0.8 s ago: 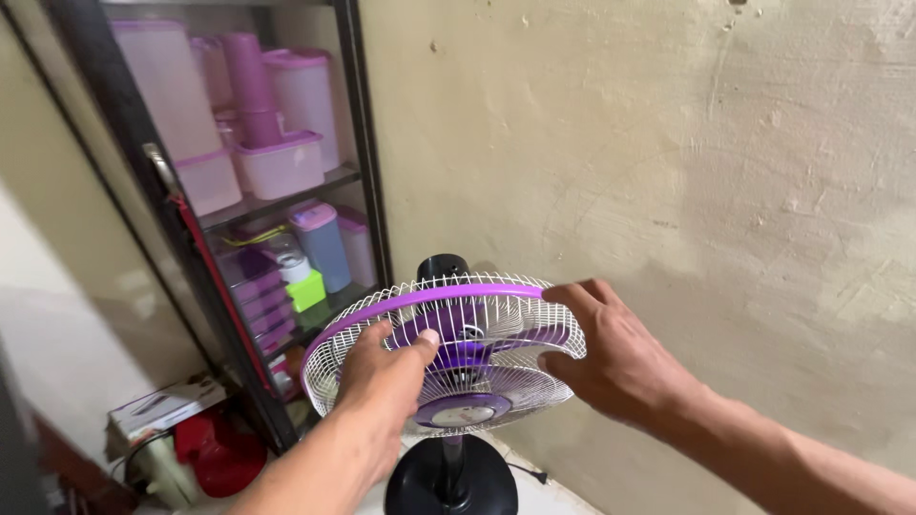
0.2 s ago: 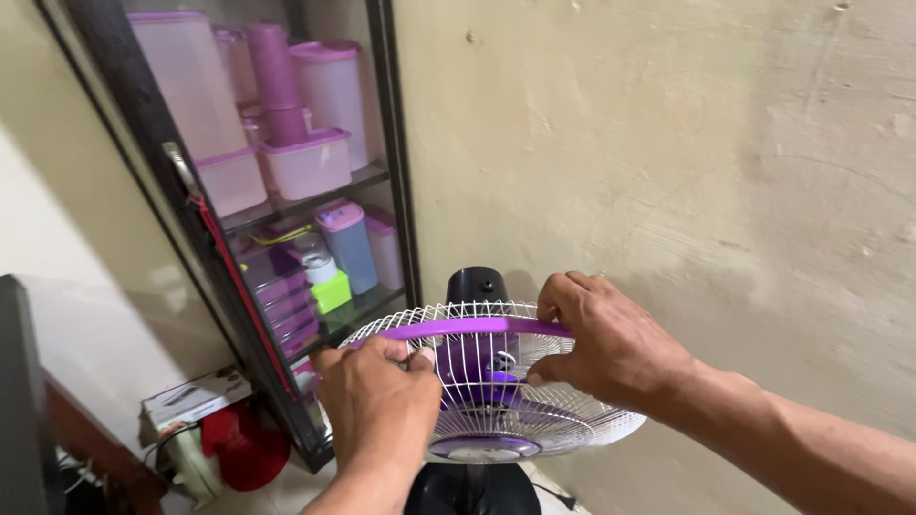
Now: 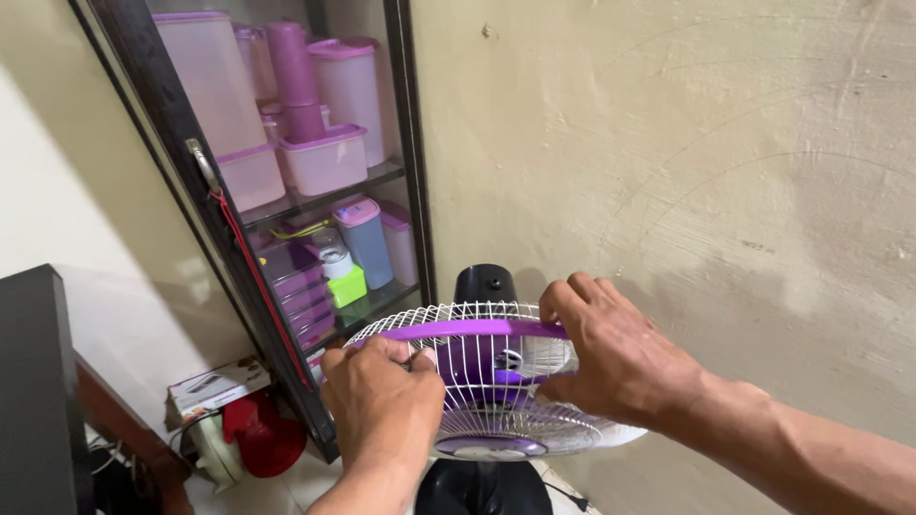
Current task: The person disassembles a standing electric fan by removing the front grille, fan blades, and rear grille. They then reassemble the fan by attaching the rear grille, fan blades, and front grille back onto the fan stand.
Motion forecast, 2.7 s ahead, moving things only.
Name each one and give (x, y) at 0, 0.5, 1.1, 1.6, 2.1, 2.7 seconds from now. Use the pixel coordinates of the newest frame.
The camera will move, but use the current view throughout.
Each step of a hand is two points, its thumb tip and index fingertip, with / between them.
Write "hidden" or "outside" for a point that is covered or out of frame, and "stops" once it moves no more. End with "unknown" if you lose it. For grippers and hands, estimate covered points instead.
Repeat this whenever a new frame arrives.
white wire front fan grille: (487, 418) (490, 417) (492, 416) (480, 416) (485, 413) (454, 488)
purple plastic grille rim ring: (484, 328) (489, 336) (490, 332) (481, 331) (488, 333) (582, 401)
left hand: (429, 359)/(408, 360) (429, 366)/(409, 367) (436, 380)/(411, 375) (417, 379)/(394, 377) (423, 377)/(400, 376) (408, 444)/(388, 436)
right hand: (549, 402)/(548, 322) (540, 366)/(562, 353) (569, 347)/(573, 329) (588, 351)/(584, 343) (635, 362)/(604, 344) (622, 366)/(575, 335)

